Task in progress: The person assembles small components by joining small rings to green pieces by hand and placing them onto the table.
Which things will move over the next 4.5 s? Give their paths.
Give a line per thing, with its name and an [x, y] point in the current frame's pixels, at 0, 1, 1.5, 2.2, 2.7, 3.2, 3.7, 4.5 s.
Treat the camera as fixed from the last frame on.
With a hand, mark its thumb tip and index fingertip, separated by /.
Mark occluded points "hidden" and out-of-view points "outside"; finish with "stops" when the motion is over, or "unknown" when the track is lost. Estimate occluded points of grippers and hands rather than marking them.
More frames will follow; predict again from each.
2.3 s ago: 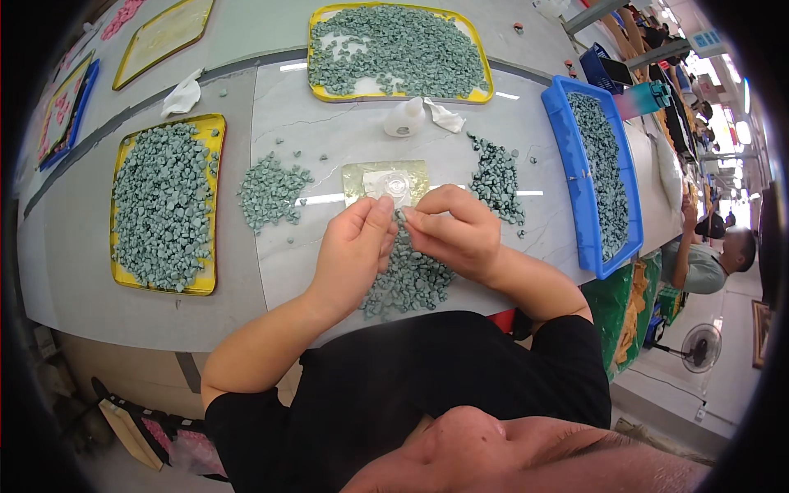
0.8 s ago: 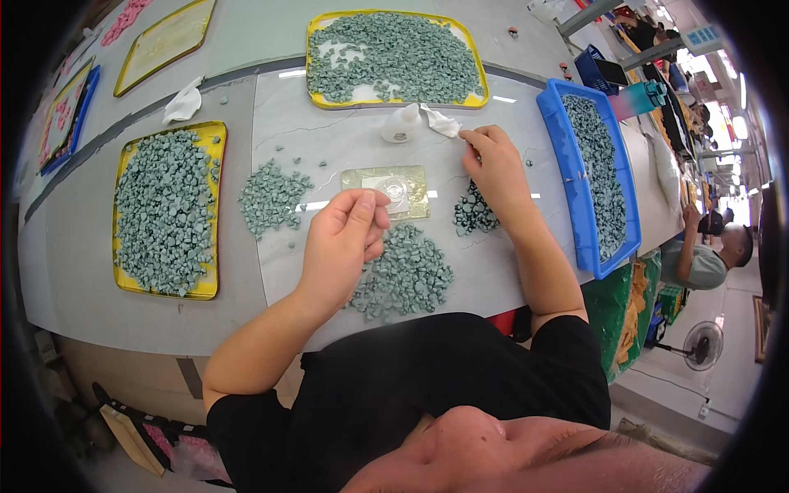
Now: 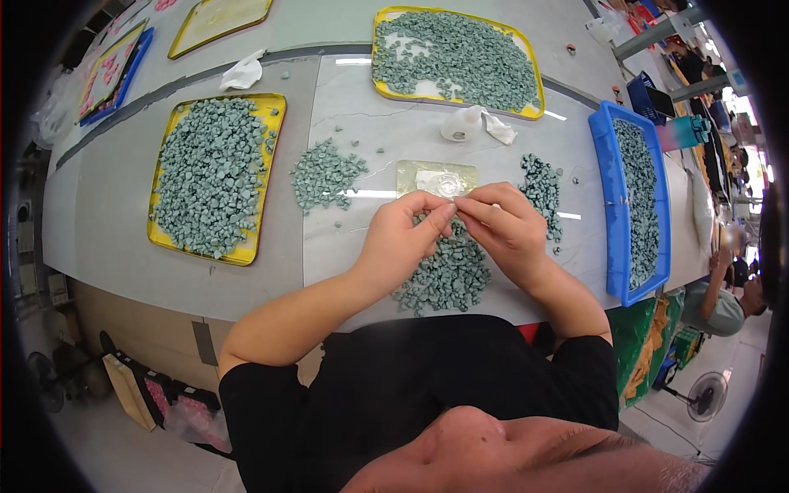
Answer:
small green plastic piece: [452, 205] [467, 188] [468, 187] [460, 214] [456, 219] [456, 214] [453, 214] hidden
left hand: [450, 208]/[452, 213] [420, 179]/[428, 166] [424, 180]/[430, 176] [442, 195]/[438, 226] [447, 208]/[445, 236] [445, 208]/[447, 236] [443, 200]/[437, 235] [433, 189]/[442, 192]
right hand: [467, 213]/[463, 199] [486, 212]/[476, 191] [478, 201]/[478, 188] [468, 224]/[472, 217] [462, 231]/[467, 227] [461, 227]/[465, 215] [465, 221]/[461, 207] [514, 205]/[512, 196]

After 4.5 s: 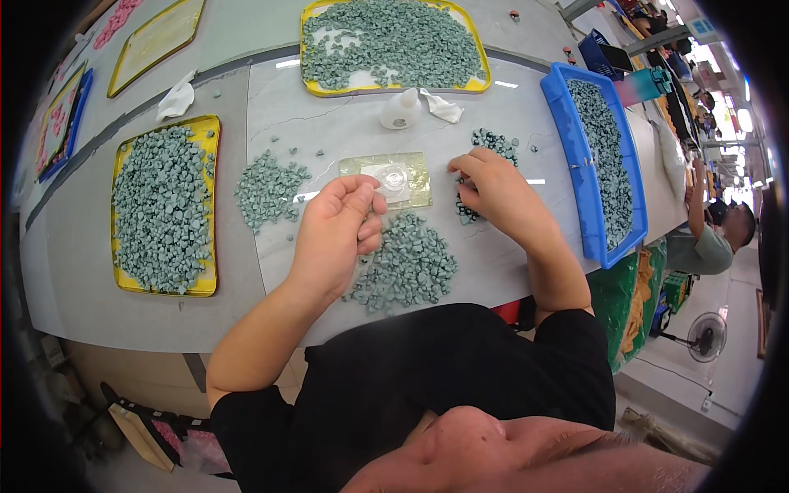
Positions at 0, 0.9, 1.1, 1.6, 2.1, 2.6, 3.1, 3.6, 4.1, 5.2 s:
small green plastic piece: hidden [393, 209] [397, 209] [398, 178] [387, 186] [391, 197] [386, 213] [379, 212] [388, 215] hidden
left hand: [366, 186]/[378, 187] [386, 203]/[400, 204] [385, 203]/[401, 198] [351, 178]/[362, 171] [350, 179]/[356, 179] [363, 188]/[373, 223] [365, 192]/[373, 235] [361, 198]/[376, 233] [373, 204]/[386, 234] [388, 209]/[392, 207]
right hand: [465, 185]/[461, 176] [414, 219]/[402, 206] [419, 222]/[408, 208] [425, 198]/[408, 179] [413, 205]/[398, 189] [401, 207]/[400, 201] [400, 222]/[398, 214] [393, 226]/[386, 214] [392, 225]/[392, 214] [461, 195]/[458, 186]

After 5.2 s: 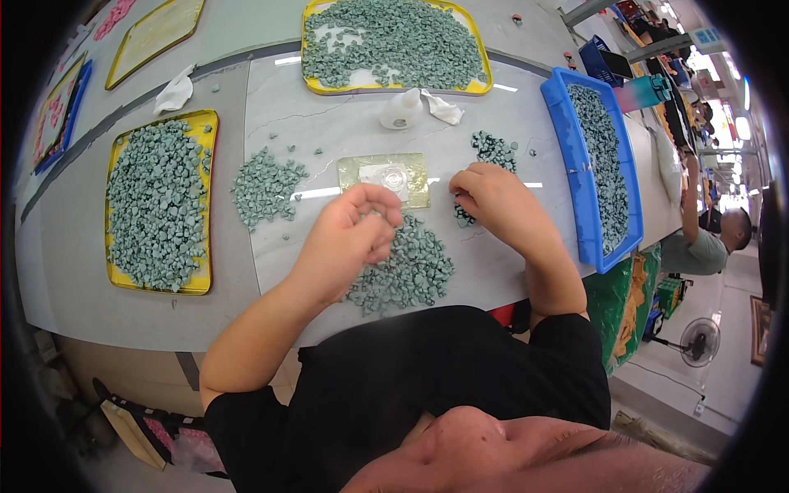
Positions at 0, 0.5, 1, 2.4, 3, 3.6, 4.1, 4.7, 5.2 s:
small green plastic piece: hidden [409, 207] [403, 209] [406, 187] [395, 203] [394, 216] [401, 206] stops
left hand: [391, 211]/[395, 209] [399, 208]/[411, 220] [389, 203]/[403, 214] [375, 195]/[376, 183] [375, 196]/[381, 218] [378, 206]/[382, 227] [388, 214]/[390, 218] [392, 223]/[392, 216] [392, 222]/[389, 220]
right hand: [463, 199]/[460, 190] [421, 219]/[418, 198] [417, 217]/[410, 201] [417, 188]/[413, 191] [411, 214]/[406, 201] [398, 229]/[397, 220] [406, 215]/[402, 199] [409, 215]/[405, 195] [413, 210]/[406, 194]

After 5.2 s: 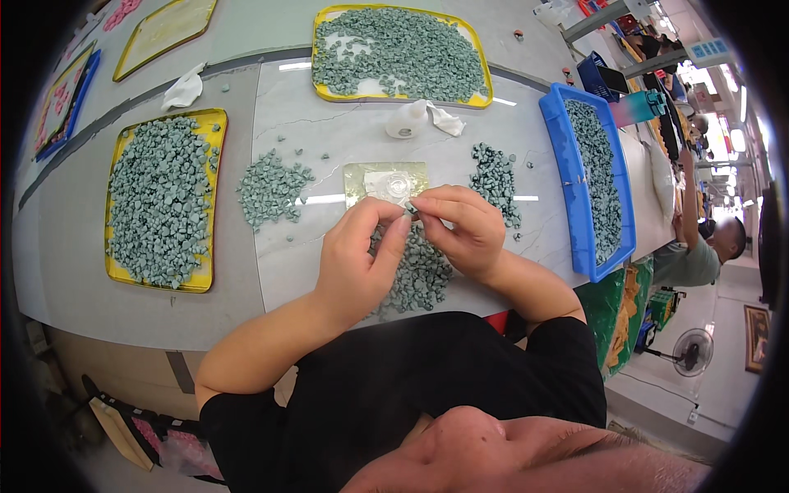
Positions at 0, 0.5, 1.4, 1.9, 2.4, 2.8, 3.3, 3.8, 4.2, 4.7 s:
small white glue bottle: [407, 121] [407, 121] [436, 141] [429, 164] [425, 144] [423, 131] [420, 118] [383, 114] stops
left hand: [403, 223]/[399, 221] [401, 215]/[400, 217] [373, 195]/[369, 179] [335, 168]/[340, 167] [336, 171]/[352, 166] [346, 172]/[347, 163] [343, 175]/[340, 161] [359, 179]/[356, 166] [362, 183]/[362, 171] [373, 186]/[370, 174]
right hand: [420, 214]/[416, 197] [419, 221]/[414, 206] [439, 159]/[440, 126] [460, 160]/[446, 150] [457, 170]/[443, 165] [464, 167]/[449, 159] [426, 141]/[428, 107] [434, 141]/[439, 91] [500, 255]/[542, 179] [458, 207]/[487, 152]

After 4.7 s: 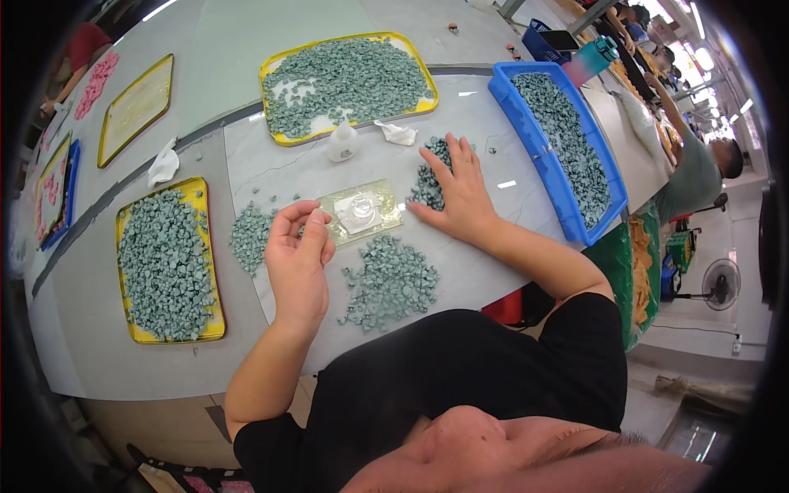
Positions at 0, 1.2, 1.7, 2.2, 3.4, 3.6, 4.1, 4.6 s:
small green plastic piece: hidden [379, 186] [380, 194] [359, 197] [345, 199] [343, 201] [351, 202] [345, 220]
left hand: [318, 214]/[316, 204] [327, 204]/[335, 204] [329, 207]/[336, 202] [319, 207]/[323, 211] [314, 213]/[322, 219] [316, 215]/[323, 222] [320, 218]/[328, 230] [327, 221]/[333, 237]
right hand: [417, 209]/[426, 151] [390, 189]/[382, 180] [401, 209]/[388, 197] [385, 208]/[367, 193] [369, 209]/[351, 197] [368, 210]/[351, 199] [358, 213]/[354, 205] [356, 224]/[349, 216]

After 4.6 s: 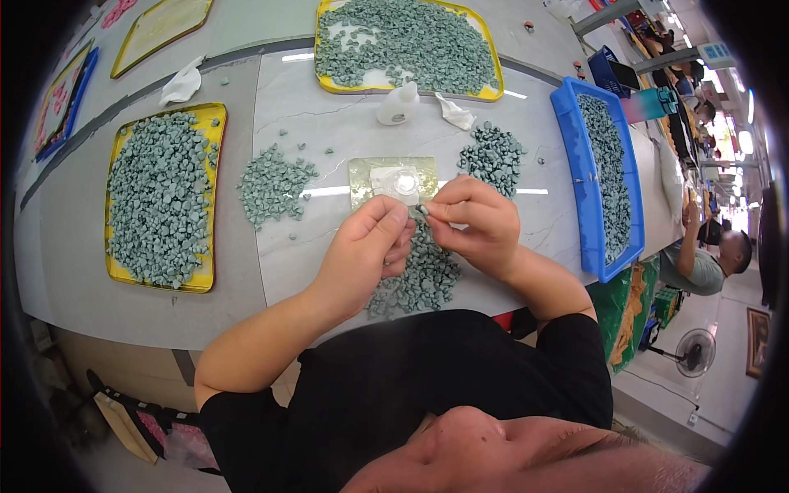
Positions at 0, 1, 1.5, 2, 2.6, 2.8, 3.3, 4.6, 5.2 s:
small green plastic piece: hidden hidden hidden hidden hidden hidden [483, 172] [453, 194] [440, 183]
left hand: [400, 206]/[402, 227] [411, 229]/[403, 232] [408, 224]/[403, 229] [414, 224]/[403, 233] [399, 218]/[406, 197] [393, 202]/[395, 195] [401, 199]/[418, 194] [400, 210]/[414, 195] [393, 187]/[394, 210]
right hand: [430, 218]/[430, 209] [428, 229]/[424, 216] [425, 230]/[420, 216] [443, 212]/[435, 197] [494, 211]/[484, 198] [492, 210]/[487, 197] [479, 184]/[481, 167] [466, 216]/[464, 194] [462, 203]/[455, 183]

